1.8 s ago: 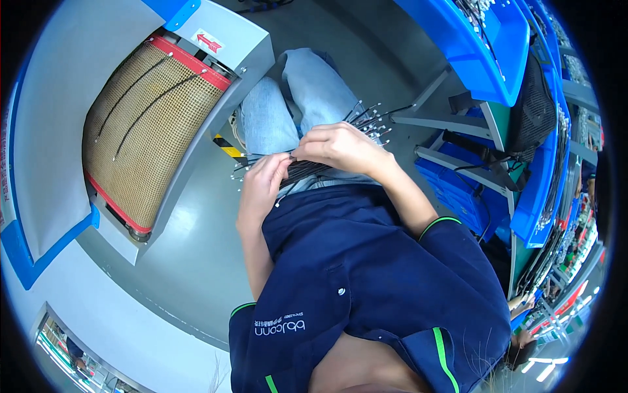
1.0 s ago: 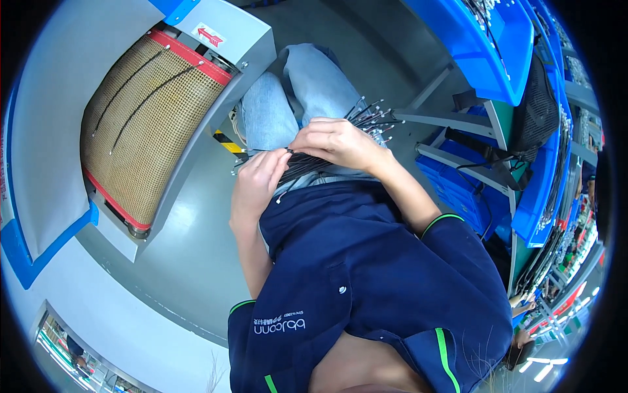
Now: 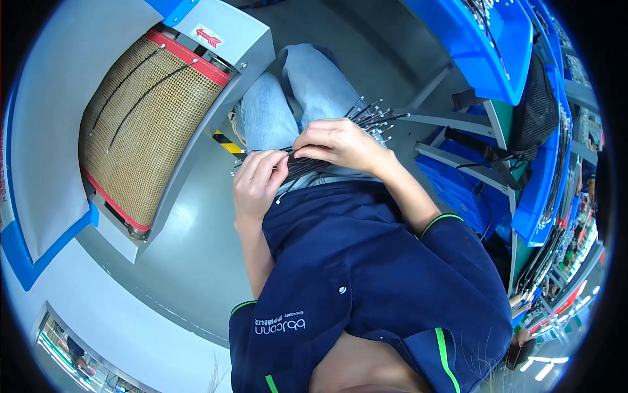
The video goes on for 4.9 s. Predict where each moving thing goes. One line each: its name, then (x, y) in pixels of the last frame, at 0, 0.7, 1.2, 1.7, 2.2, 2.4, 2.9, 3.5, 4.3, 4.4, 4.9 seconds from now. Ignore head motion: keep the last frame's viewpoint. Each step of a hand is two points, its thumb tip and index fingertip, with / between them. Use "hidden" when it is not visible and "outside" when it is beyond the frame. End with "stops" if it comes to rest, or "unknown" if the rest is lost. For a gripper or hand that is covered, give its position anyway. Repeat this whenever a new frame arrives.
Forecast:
black cable with white connectors: (312, 143) (301, 143) (302, 126) (302, 126) (295, 130) (295, 131) (293, 135) (294, 140) (291, 148) stops
left hand: (284, 158)/(281, 151) (269, 159)/(267, 155) (230, 168)/(226, 164) (228, 170)/(226, 166) unknown
right hand: (300, 155)/(299, 146) (320, 141)/(319, 132) (377, 113)/(372, 105) (380, 111)/(377, 102) (379, 113)/(372, 103) (381, 113)/(372, 104) (377, 118)/(368, 108) (370, 125)/(372, 117) (368, 130)/(368, 123) (368, 128)/(368, 122) (366, 136)/(367, 129)

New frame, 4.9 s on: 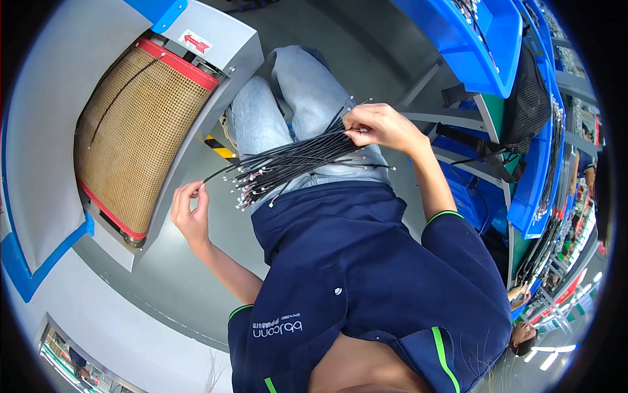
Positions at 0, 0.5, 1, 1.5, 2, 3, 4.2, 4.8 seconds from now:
black cable with white connectors: (274, 149) (267, 150) (268, 151) (257, 149) (101, 133) (130, 104) stops
black cable with white connectors: hidden hidden hidden hidden hidden (279, 140) (306, 141) (302, 141)
right hand: (352, 134)/(353, 127) (345, 131)/(344, 125) (345, 127)/(344, 123) (337, 126)/(336, 119) (153, 91)/(148, 83) (294, 150)/(298, 141) (302, 151)/(297, 144) (283, 160)/(277, 152)

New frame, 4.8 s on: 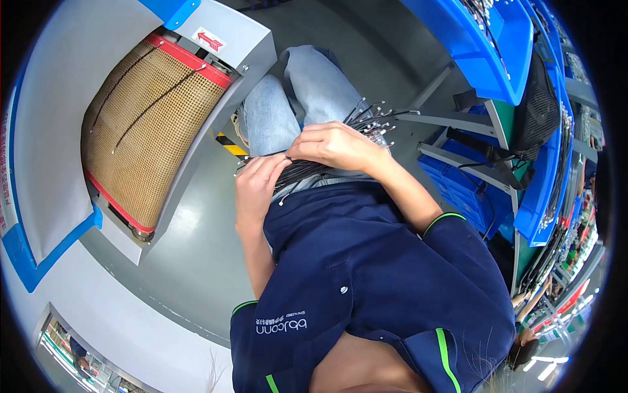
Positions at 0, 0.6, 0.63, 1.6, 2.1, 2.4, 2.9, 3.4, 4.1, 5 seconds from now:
black cable with white connectors: (319, 143) (313, 147) (313, 147) (296, 148) (294, 128) (292, 132) (288, 137) (274, 140) (93, 141) (153, 111)
left hand: (285, 161)/(282, 155) (287, 163)/(282, 157) (286, 162)/(281, 156) (276, 156)/(275, 154) (222, 172)/(220, 169) (218, 174)/(215, 172) (214, 179)/(211, 177) (206, 181)/(202, 178) (94, 176)/(93, 174) (225, 169)/(230, 163)
right hand: (300, 161)/(295, 153) (297, 160)/(293, 151) (296, 159)/(292, 151) (300, 151)/(297, 144) (352, 113)/(352, 107) (352, 110)/(350, 104) (350, 118)/(351, 114) (343, 117)/(343, 113) (158, 90)/(152, 82) (315, 158)/(316, 152)

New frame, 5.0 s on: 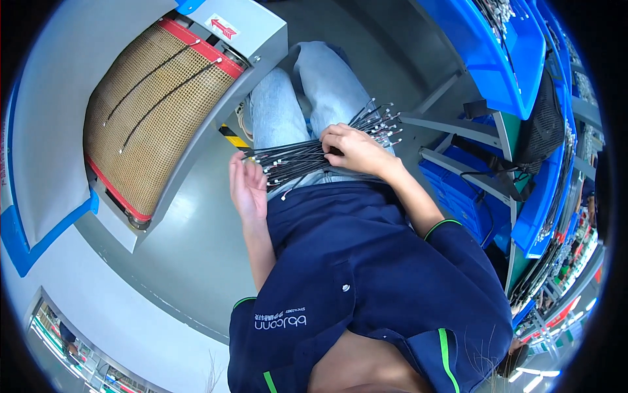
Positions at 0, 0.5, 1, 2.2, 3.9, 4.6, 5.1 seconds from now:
black cable with white connectors: hidden (322, 150) (323, 148) (322, 154) (302, 128) (302, 134) (258, 121)
left hand: (237, 160)/(242, 155) (263, 163)/(262, 152) (289, 161)/(284, 151) (299, 163)/(299, 158) (229, 172)/(226, 169) (228, 174)/(225, 171) (182, 171)/(176, 168)
right hand: (330, 156)/(331, 150) (336, 156)/(333, 148) (317, 154)/(314, 146) (317, 163)/(313, 153) (375, 117)/(373, 111) (371, 124)/(373, 120) (350, 108)/(353, 101)

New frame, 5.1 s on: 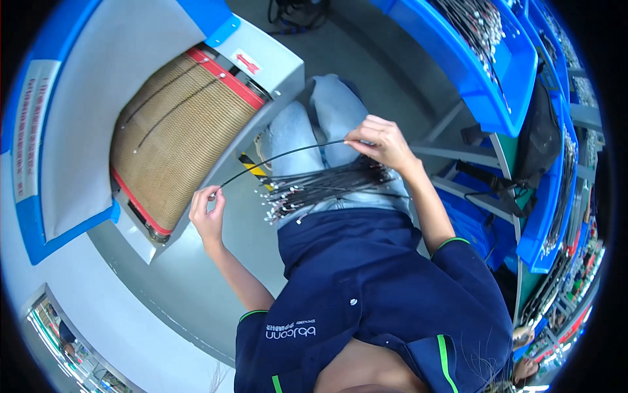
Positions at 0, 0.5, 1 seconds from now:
black cable with white connectors: (282, 154) (152, 130) (139, 123)
left hand: (218, 190)/(214, 187) (119, 172)/(119, 172) (93, 178)/(88, 172)
right hand: (348, 144)/(350, 138) (211, 104)/(212, 94) (240, 137)/(237, 119)

